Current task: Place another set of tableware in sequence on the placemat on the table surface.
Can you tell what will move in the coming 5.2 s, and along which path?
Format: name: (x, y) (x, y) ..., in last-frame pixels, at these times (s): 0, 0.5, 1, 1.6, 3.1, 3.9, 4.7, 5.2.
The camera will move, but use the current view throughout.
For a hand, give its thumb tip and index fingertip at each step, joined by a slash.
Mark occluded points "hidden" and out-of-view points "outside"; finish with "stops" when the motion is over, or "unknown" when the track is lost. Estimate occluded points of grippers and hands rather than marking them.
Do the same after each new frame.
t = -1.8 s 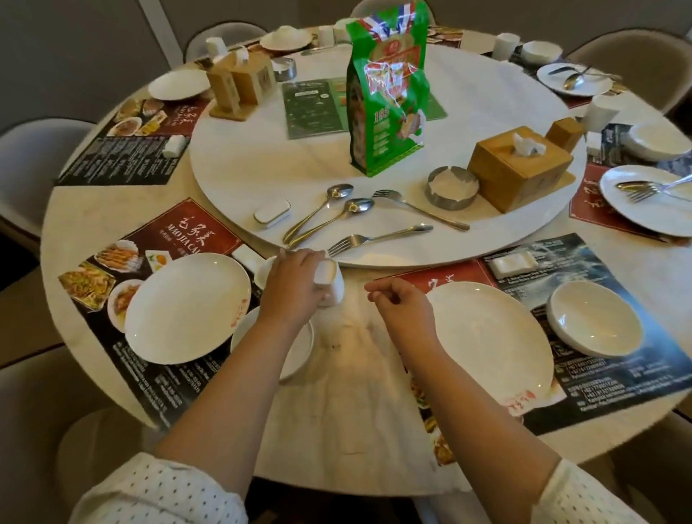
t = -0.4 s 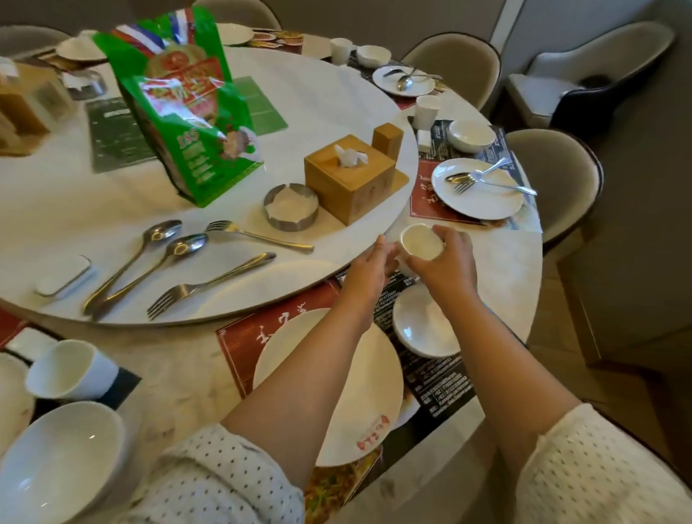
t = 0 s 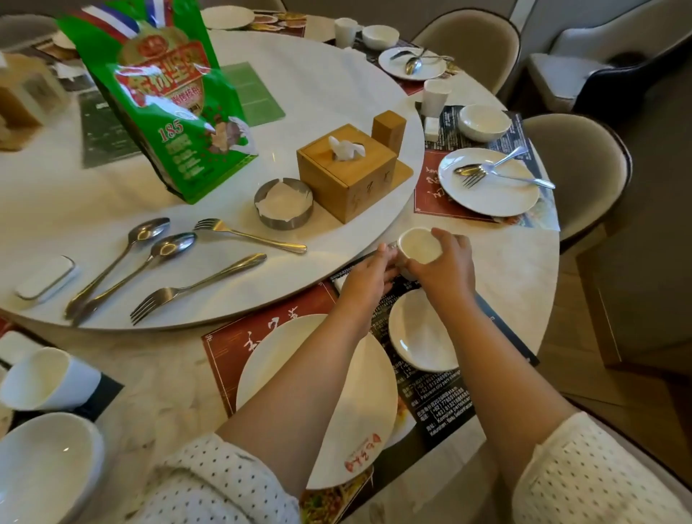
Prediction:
metal fork: (198, 286) (198, 286) (198, 286) (265, 331) (335, 394) stops
metal spoon: (136, 272) (136, 272) (136, 272) (136, 272) (136, 272) (178, 265) (313, 428) (315, 427)
left hand: (386, 246)/(401, 251) (232, 297)/(241, 288) (203, 363)/(193, 333) (217, 397)/(213, 360) (127, 311)/(140, 295) (163, 279)/(166, 276) (240, 439)/(228, 396) (246, 470)/(239, 419)
right hand: (402, 256)/(434, 228) (283, 279)/(274, 273) (200, 281)/(195, 279) (272, 338)/(261, 334) (187, 348)/(173, 341) (186, 308)/(179, 300) (307, 447)/(307, 457) (311, 445)/(306, 465)

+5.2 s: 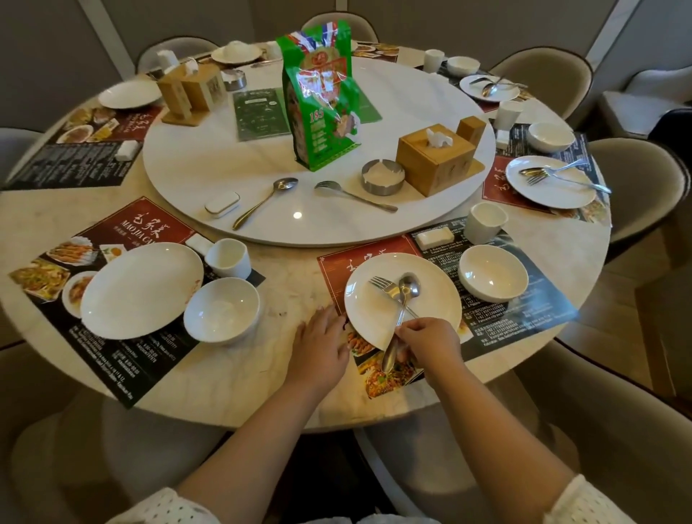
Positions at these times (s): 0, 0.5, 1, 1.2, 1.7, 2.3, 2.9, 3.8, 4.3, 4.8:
white plate with red logo: (142, 290) (142, 290) (142, 290) (142, 290) (139, 290) (100, 265) (85, 261) stops
small white bowl: (222, 310) (222, 310) (222, 310) (222, 310) (222, 310) (222, 310) (222, 310) (224, 311) (157, 296) (154, 299)
left hand: (347, 339)/(344, 309) (318, 330)/(331, 321) (148, 309)/(159, 300) (72, 310)/(81, 298) (75, 295)/(80, 284) (43, 288)/(44, 273) (32, 290)/(22, 274) (196, 290)/(199, 289) (131, 269)/(135, 269) (122, 266)/(131, 256)
right hand: (399, 325)/(394, 335) (373, 316)/(368, 316) (213, 326)/(201, 324) (153, 332)/(146, 326) (144, 328)/(178, 321) (123, 297)/(142, 280) (118, 282)/(139, 270) (253, 300)/(261, 287) (191, 298)/(193, 279) (187, 286)/(196, 274)

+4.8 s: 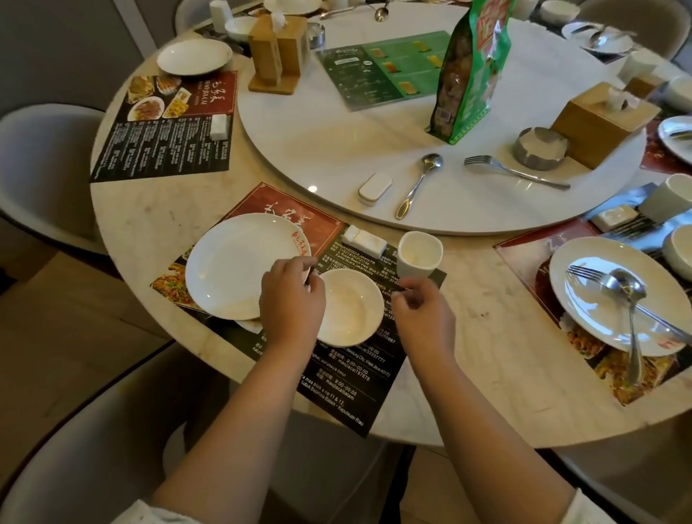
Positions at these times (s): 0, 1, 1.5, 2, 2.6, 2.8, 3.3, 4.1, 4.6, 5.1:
metal spoon: (418, 185) (418, 185) (426, 171) (403, 158) (250, 271) (251, 283) (252, 285) (245, 295) stops
metal fork: (516, 172) (516, 172) (516, 172) (516, 172) (516, 172) (516, 172) (516, 172) (516, 172) (515, 179) (415, 190)
left hand: (312, 271)/(315, 258) (397, 214)/(405, 211) (426, 182)/(425, 165) (395, 175)/(400, 161) (238, 288)/(244, 271) (238, 301)/(244, 281) (241, 300)/(248, 284) (474, 180)/(491, 172) (468, 165)/(484, 158) (404, 212)/(406, 209)
right hand: (396, 291)/(403, 276) (436, 234)/(446, 219) (453, 194)/(448, 182) (437, 187)/(430, 176) (298, 329)/(298, 299) (300, 341)/(301, 312) (314, 340)/(309, 310) (525, 176)/(518, 166) (514, 171)/(505, 169) (420, 164)/(421, 169)

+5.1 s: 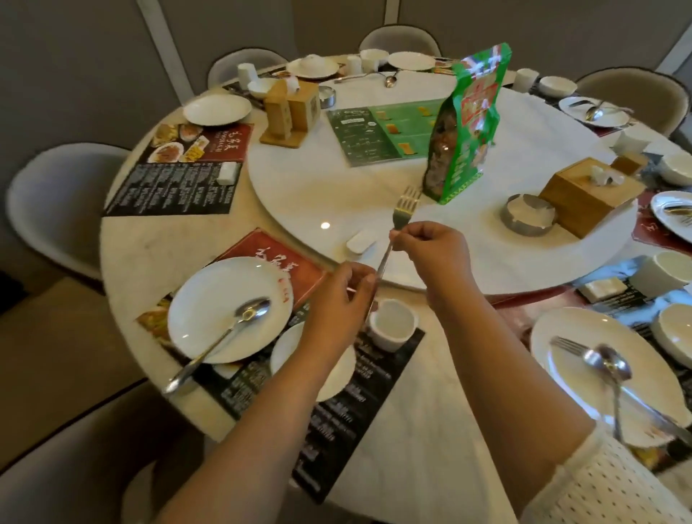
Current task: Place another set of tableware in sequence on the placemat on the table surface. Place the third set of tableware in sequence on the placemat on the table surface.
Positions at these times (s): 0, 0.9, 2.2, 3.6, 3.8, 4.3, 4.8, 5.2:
metal fork: (387, 254) (215, 325) (225, 324) stops
left hand: (374, 275)/(377, 271) (197, 340)/(193, 342) (100, 411)/(106, 396) outside/(1, 220) (13, 197)/(15, 190) (53, 145)/(58, 140) (71, 114)/(74, 108) (121, 97)/(121, 92)
right hand: (392, 230)/(392, 235) (244, 362)/(226, 362) (189, 446)/(201, 399) (54, 256)/(53, 243) (59, 222)/(58, 211) (83, 165)/(88, 158) (97, 138)/(99, 130) (140, 117)/(143, 111)

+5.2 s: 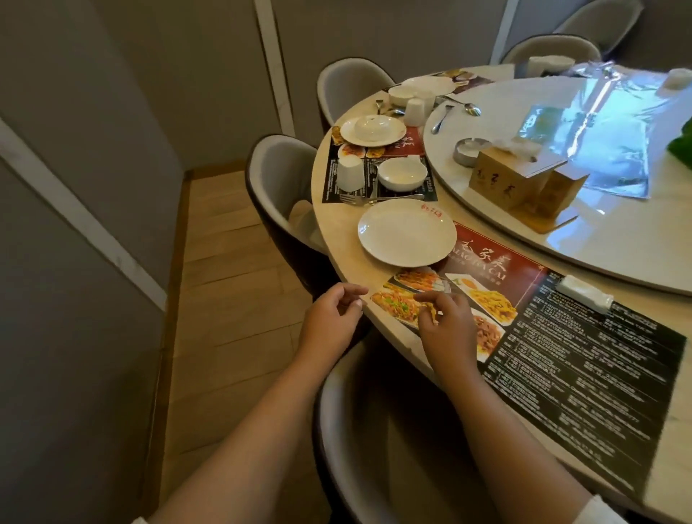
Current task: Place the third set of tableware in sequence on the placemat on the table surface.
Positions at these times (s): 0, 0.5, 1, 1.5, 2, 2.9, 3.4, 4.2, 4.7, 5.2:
white plate with red logo: (407, 231) (407, 231) (403, 232) (410, 237) (459, 279) (463, 283) stops
white ceramic cup: (350, 173) (350, 173) (350, 173) (350, 173) (350, 173) (350, 173) (352, 172) (411, 183) (543, 280) (653, 332)
left hand: (361, 300)/(370, 291) (348, 246)/(358, 242) (359, 215)/(361, 204) (366, 217)/(374, 209) (411, 256)/(417, 247) (392, 229)/(402, 226) (353, 171)/(350, 147) (398, 147)/(404, 158) (507, 225)/(519, 242) (617, 263)/(631, 295)
right hand: (422, 307)/(415, 296) (417, 264)/(411, 256) (429, 250)/(456, 239) (444, 264)/(454, 256) (506, 321)/(517, 308) (436, 252)/(434, 242) (382, 186)/(377, 178) (389, 179)/(425, 159) (511, 252)/(561, 261) (626, 298)/(686, 320)

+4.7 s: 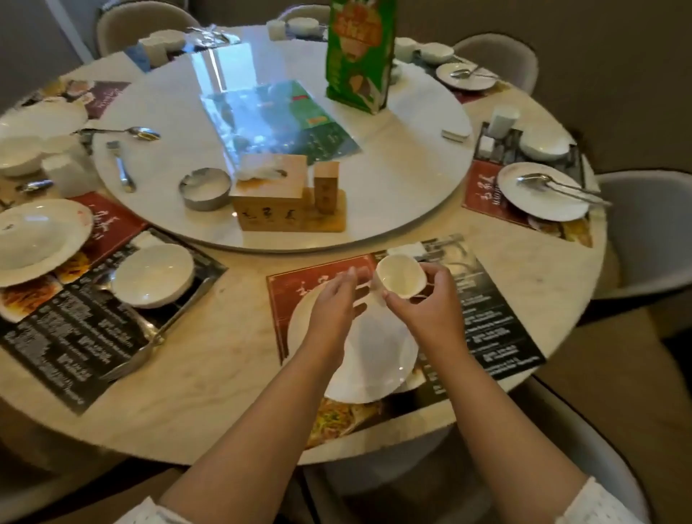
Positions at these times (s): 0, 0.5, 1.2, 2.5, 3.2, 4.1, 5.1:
white ceramic cup: (399, 279) (457, 247) stops
small white bowl: (152, 274) (152, 274) (152, 274) (163, 266) (420, 302) (460, 310) (460, 310)
left hand: (353, 268)/(370, 272) (431, 232)/(450, 245) (415, 244)/(425, 243) (123, 284)/(114, 256) (393, 301)/(382, 271) (360, 317)/(364, 300) (141, 342)/(149, 332)
right hand: (381, 291)/(414, 266) (447, 249)/(476, 236) (440, 258)/(463, 246) (202, 263)/(198, 251) (454, 314)/(454, 297) (434, 338)/(428, 331) (219, 338)/(205, 336)

